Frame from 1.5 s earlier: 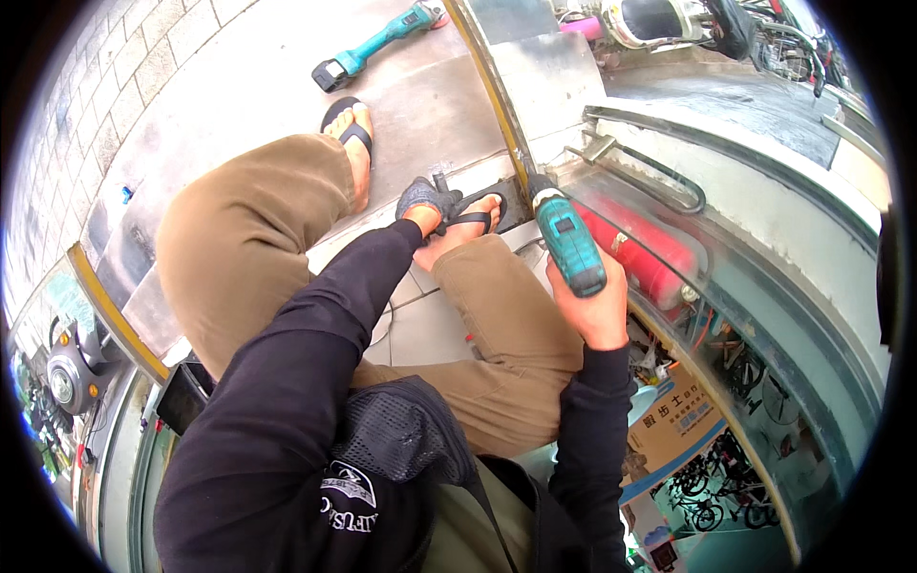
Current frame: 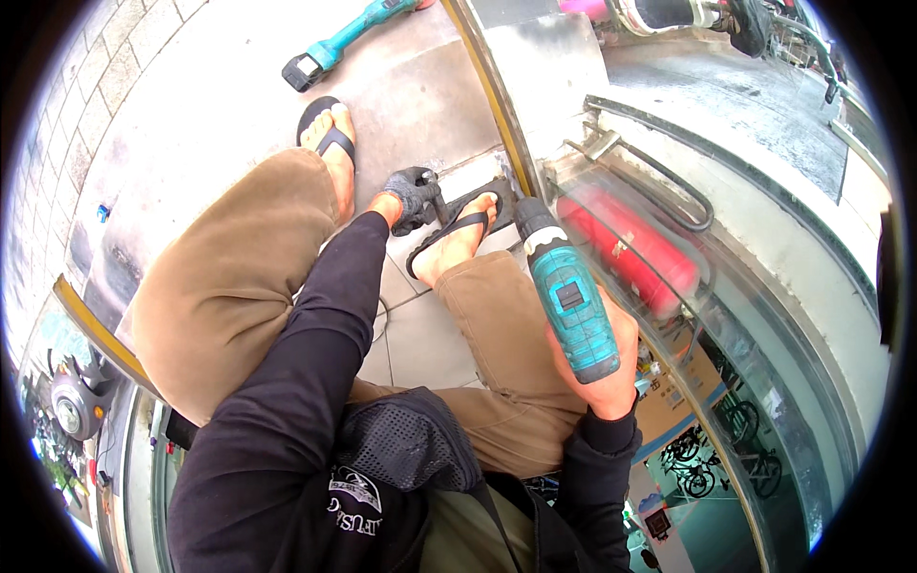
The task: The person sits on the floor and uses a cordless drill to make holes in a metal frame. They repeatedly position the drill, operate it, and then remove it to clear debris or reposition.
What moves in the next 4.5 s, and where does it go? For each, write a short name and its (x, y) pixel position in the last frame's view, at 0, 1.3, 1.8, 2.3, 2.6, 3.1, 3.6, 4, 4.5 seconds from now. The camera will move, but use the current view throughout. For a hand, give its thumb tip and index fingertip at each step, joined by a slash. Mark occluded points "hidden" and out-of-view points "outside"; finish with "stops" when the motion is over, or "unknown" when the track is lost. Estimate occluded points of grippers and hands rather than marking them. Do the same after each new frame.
teal cordless drill: (567, 298) (459, 249) (456, 243) (463, 235) (460, 234) (458, 235) (466, 216) (462, 228) (460, 226)
left hand: (439, 188)/(434, 180) (497, 267)/(471, 237) (494, 262)/(461, 232) (497, 251)/(469, 223) (488, 248)/(467, 224) (481, 245)/(465, 223) (495, 236)/(483, 212) (487, 238)/(467, 220) (486, 237)/(461, 217)
right hand: (561, 317)/(566, 301) (473, 269)/(478, 243) (468, 266)/(478, 243) (471, 263)/(480, 244) (469, 261)/(480, 243) stops

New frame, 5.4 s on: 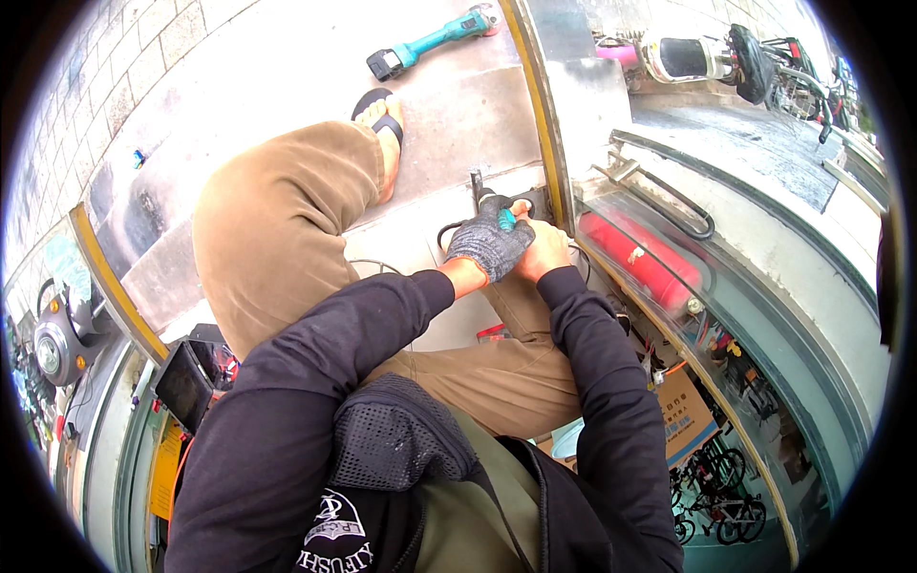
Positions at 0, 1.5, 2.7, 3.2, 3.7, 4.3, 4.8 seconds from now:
right hand: (505, 245)/(516, 231) (504, 242)/(515, 233) (505, 243)/(516, 229) (521, 238)/(528, 222) (526, 230)/(526, 218) (519, 239)/(526, 219) (515, 235)/(522, 211)

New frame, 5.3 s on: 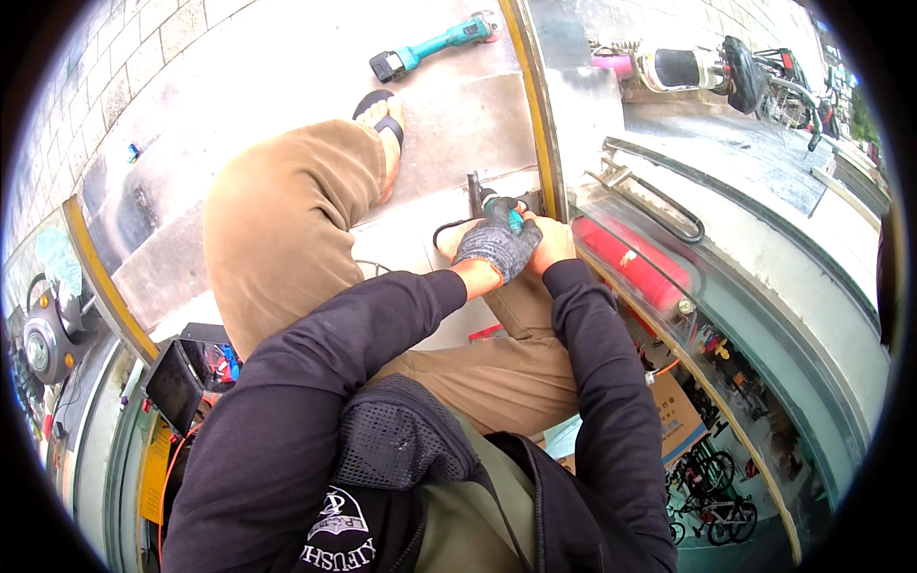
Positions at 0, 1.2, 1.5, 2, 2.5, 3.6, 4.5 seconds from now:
left hand: (531, 220)/(508, 210) (532, 227)/(512, 209) (541, 232)/(521, 220) (521, 231)/(491, 213) (547, 233)/(522, 205) (541, 224)/(516, 199) (545, 218)/(516, 199)
right hand: (513, 235)/(522, 224) (522, 236)/(526, 219) (519, 239)/(528, 230) (529, 223)/(525, 209) (526, 242)/(531, 222) (515, 236)/(522, 210) (513, 231)/(522, 217)

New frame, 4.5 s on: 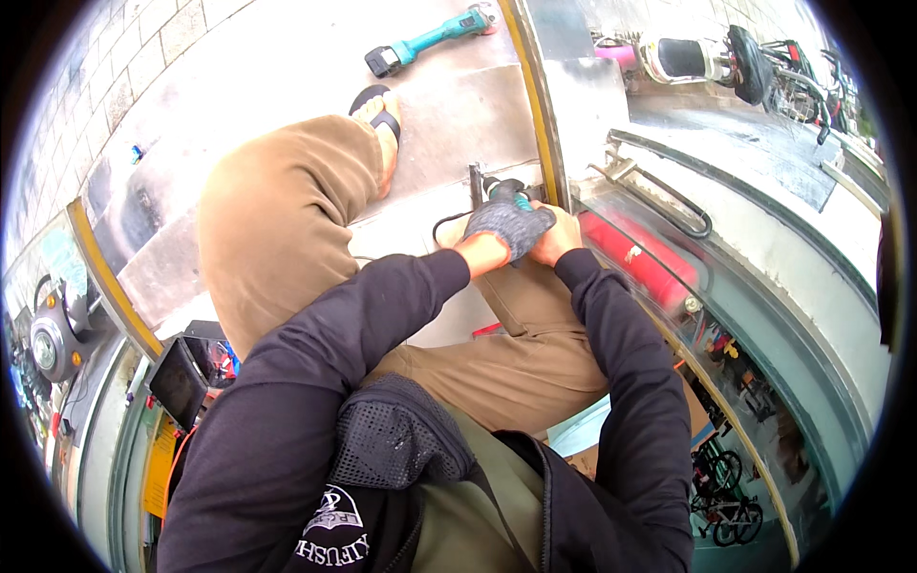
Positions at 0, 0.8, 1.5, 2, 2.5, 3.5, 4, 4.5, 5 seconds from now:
teal cordless drill: (514, 199) (516, 207) (515, 208) (517, 203) (499, 214) (510, 209) (512, 206) stops
left hand: (546, 213)/(517, 194) (547, 216)/(516, 191) (542, 216)/(511, 191) (539, 213)/(507, 187) (518, 222)/(495, 201) (534, 216)/(513, 195) (534, 213)/(513, 192) stops

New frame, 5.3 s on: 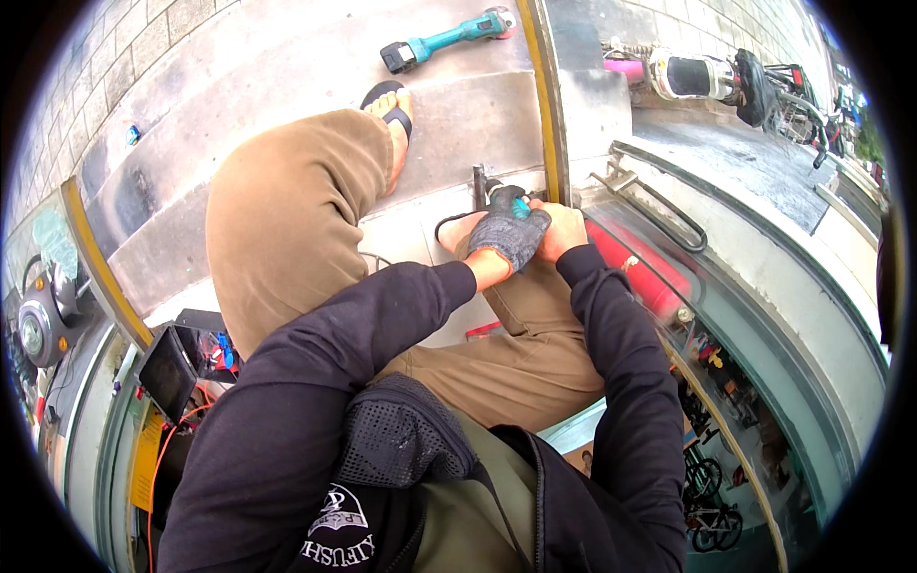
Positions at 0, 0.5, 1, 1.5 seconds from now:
teal cordless drill: (517, 206) (516, 211) (554, 216) (571, 212)
left hand: (541, 209)/(520, 195) (541, 216)/(521, 207) (525, 224)/(564, 177) (501, 42)/(498, 39)
right hand: (521, 226)/(530, 214) (520, 232)/(527, 220) (551, 237)/(568, 227) (574, 248)/(580, 232)

